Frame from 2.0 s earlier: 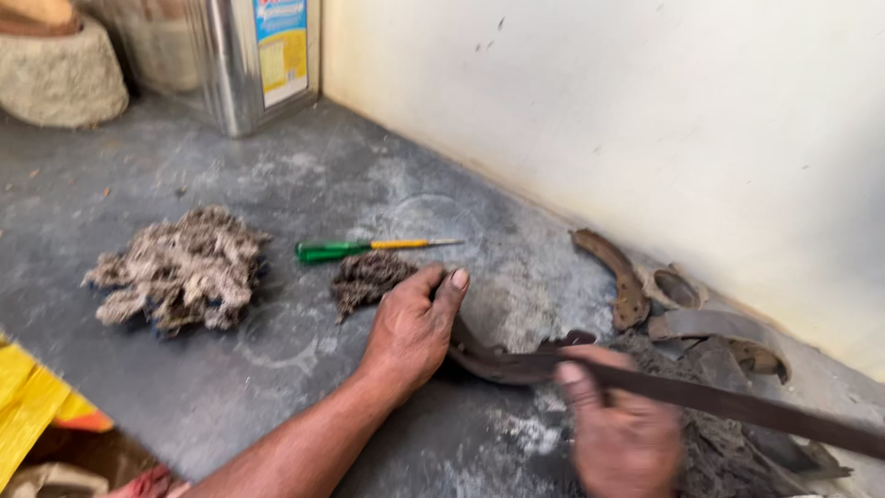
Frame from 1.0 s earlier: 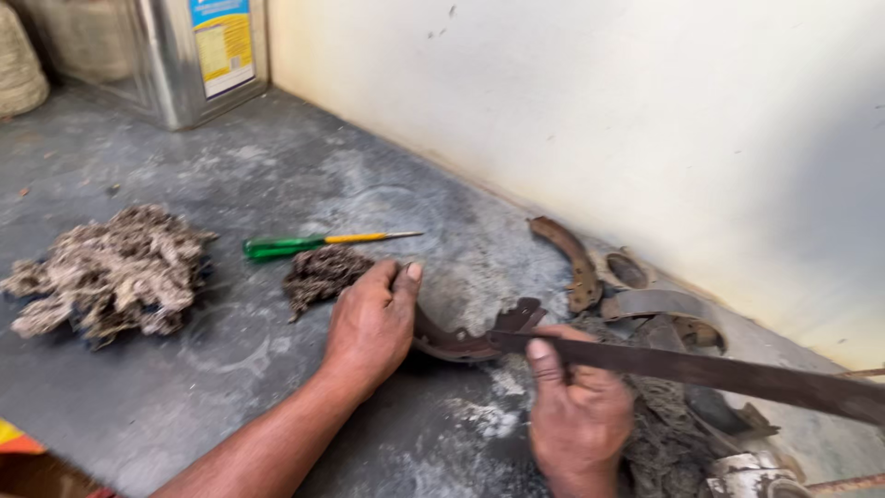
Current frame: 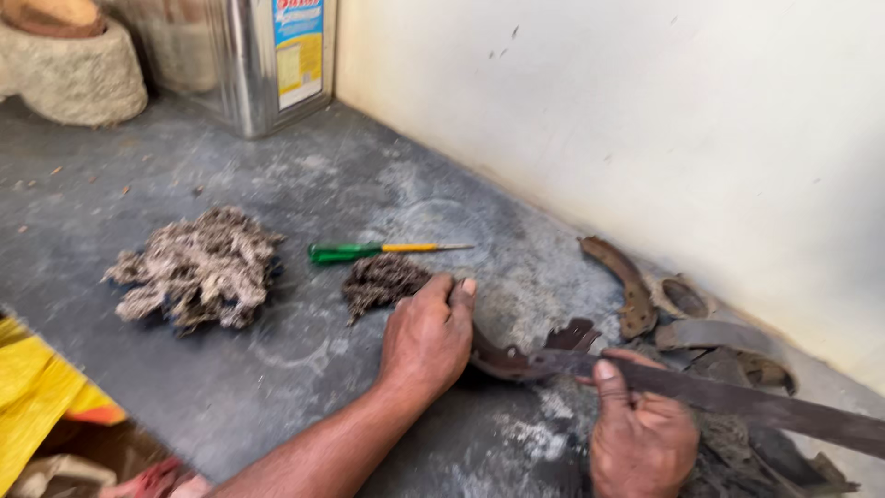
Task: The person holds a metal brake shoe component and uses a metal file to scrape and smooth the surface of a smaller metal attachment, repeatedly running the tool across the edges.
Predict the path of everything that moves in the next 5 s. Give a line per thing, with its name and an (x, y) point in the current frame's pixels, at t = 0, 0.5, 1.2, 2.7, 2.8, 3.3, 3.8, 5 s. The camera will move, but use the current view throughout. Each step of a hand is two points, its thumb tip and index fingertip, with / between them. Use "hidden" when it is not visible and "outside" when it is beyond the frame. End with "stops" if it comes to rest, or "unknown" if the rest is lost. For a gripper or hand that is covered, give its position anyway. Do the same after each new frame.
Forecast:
rusty curved brake shoe: (512, 367) (504, 369) (520, 361) (528, 365) (529, 366) (526, 373) (528, 374) (535, 375)
long flat metal file: (733, 400) (722, 393) (747, 389) (720, 226) (713, 227) (641, 213) (676, 227) (805, 312)
left hand: (470, 282)/(456, 304) (465, 287)/(455, 312) (478, 278)/(464, 308) (499, 292)/(477, 309) (496, 289)/(477, 308) (505, 303)/(480, 317) (512, 307)/(490, 317) (509, 308)/(487, 324)
right hand: (597, 366)/(595, 356) (574, 367)/(570, 361) (587, 364)/(583, 355) (616, 326)/(615, 319) (629, 327)/(628, 318) (600, 321)/(607, 307) (599, 336)/(604, 326) (661, 356)/(663, 349)

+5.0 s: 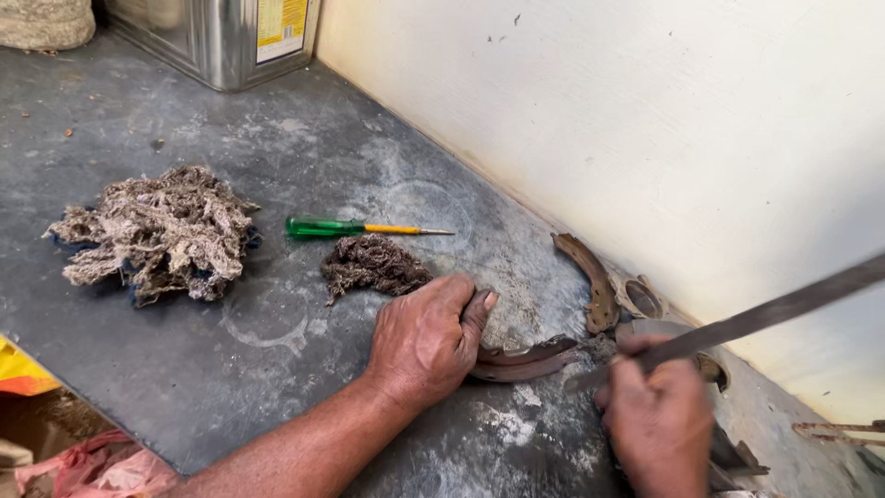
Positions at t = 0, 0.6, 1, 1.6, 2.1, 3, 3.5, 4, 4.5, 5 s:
long flat metal file: (747, 322) (664, 238) (691, 241) (715, 292) (710, 343) (642, 421) (603, 406) (599, 415) (586, 417) (589, 410)
left hand: (489, 298)/(464, 312) (502, 314)/(474, 320) (502, 312)/(472, 322) (500, 309)/(473, 319) (493, 295)/(469, 310) (477, 278)/(449, 313) (475, 279)/(450, 304) (465, 275)/(444, 304) stops
right hand: (619, 353)/(620, 346) (592, 334)/(593, 324) (589, 338)/(592, 330) (581, 352)/(582, 344) (617, 359)/(620, 351) (608, 383)/(625, 361) (568, 377)/(577, 347) (565, 376)/(569, 352) (556, 376)/(563, 352) (557, 377)/(563, 353)

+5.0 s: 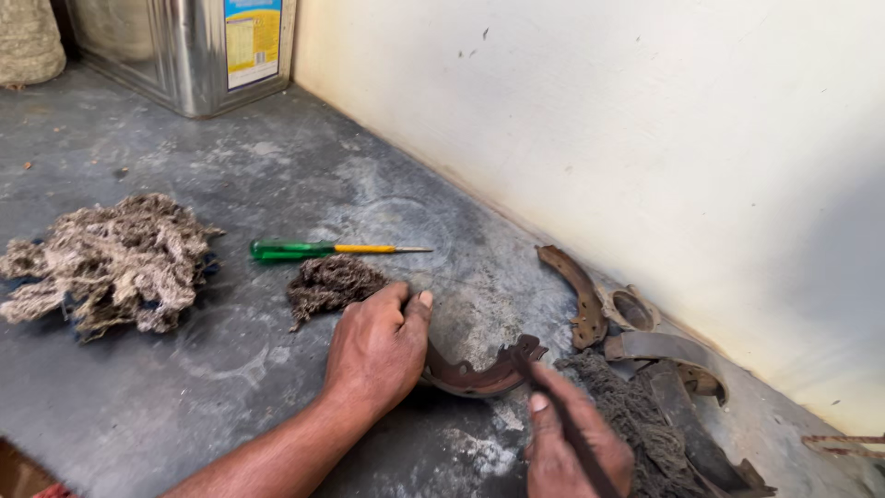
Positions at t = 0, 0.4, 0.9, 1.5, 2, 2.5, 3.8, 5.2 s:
rusty curved brake shoe: (474, 382) (478, 381) (477, 378) (481, 382) (479, 380) (483, 383) (514, 383) (504, 380)
long flat metal file: (571, 434) (585, 435) (591, 433) (595, 424) (583, 439) (592, 445) (610, 441) (596, 446)
left hand: (425, 296)/(409, 326) (428, 298)/(410, 332) (427, 292)/(411, 324) (434, 293)/(419, 322) (430, 290)/(411, 322) (434, 293)/(412, 320) (479, 355)/(444, 356) (461, 341)/(436, 346)
right hand: (535, 398)/(542, 372) (548, 391)/(556, 366) (552, 383)/(559, 361) (561, 386)/(567, 365) (546, 404)/(547, 379) (548, 397)/(550, 377) (569, 384)/(578, 369) (555, 392)/(556, 375)

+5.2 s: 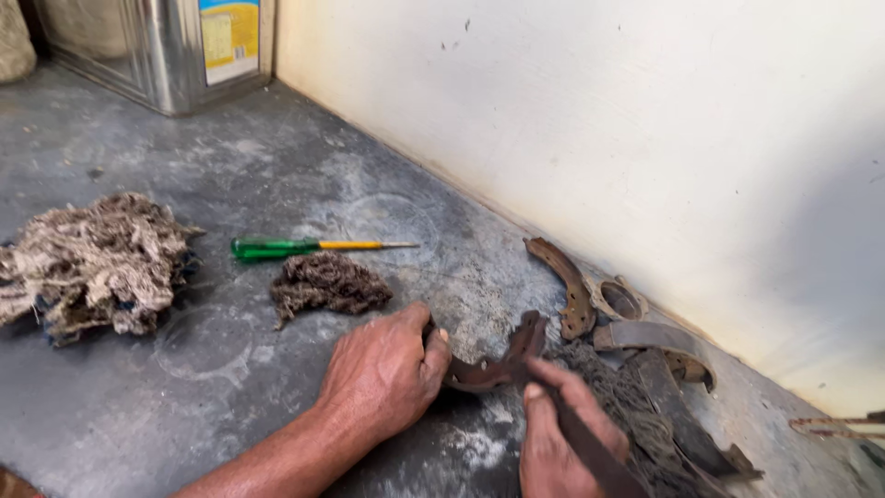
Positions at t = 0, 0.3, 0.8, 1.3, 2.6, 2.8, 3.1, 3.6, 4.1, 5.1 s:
rusty curved brake shoe: (487, 376) (488, 373) (487, 375) (490, 376) (493, 351) (497, 349) (501, 351) (505, 342) (503, 341) (511, 343)
long flat metal file: (581, 439) (582, 434) (581, 436) (582, 434) (599, 431) (585, 433) (581, 439) (556, 439) (549, 443) (549, 434)
left hand: (442, 338)/(418, 345) (443, 337)/(419, 344) (441, 339)/(417, 346) (444, 336)/(419, 341) (466, 398)/(433, 343) (468, 399)/(435, 360) (467, 404)/(436, 369) (471, 388)/(430, 360) (466, 389)/(430, 362) (470, 397)/(433, 363)
right hand: (539, 387)/(540, 369) (539, 387)/(542, 368) (537, 389)/(540, 369) (539, 383)/(542, 357) (562, 376)/(565, 360) (540, 379)/(540, 361) (527, 376)/(528, 364) (511, 380)/(508, 361) (504, 381)/(503, 359) (501, 376)/(503, 357)

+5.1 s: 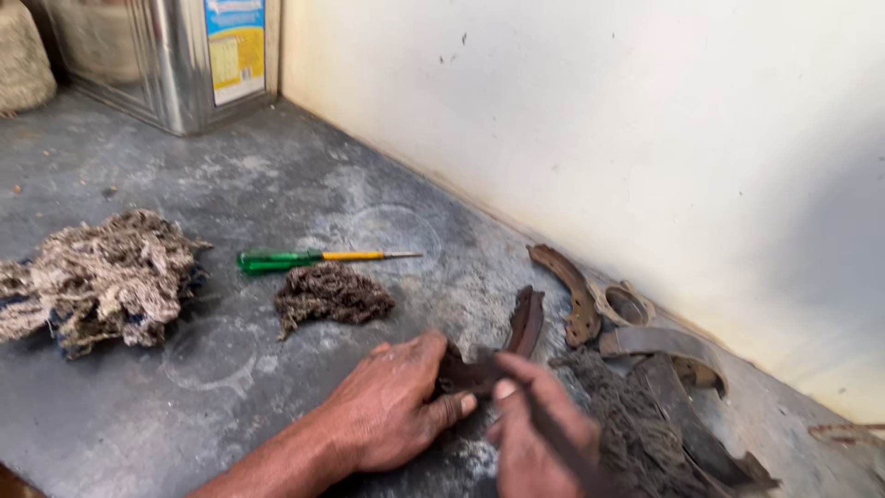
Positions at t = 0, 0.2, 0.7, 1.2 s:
rusty curved brake shoe: (514, 346) (500, 366) (512, 349) (516, 356)
long flat metal file: (556, 437) (604, 440) (578, 444) (558, 444)
left hand: (474, 400)/(438, 368) (474, 403)/(432, 377) (470, 410)/(436, 386) (472, 411)/(441, 379)
right hand: (506, 380)/(508, 361) (538, 382)/(536, 360) (511, 383)/(508, 366) (501, 392)/(501, 370)

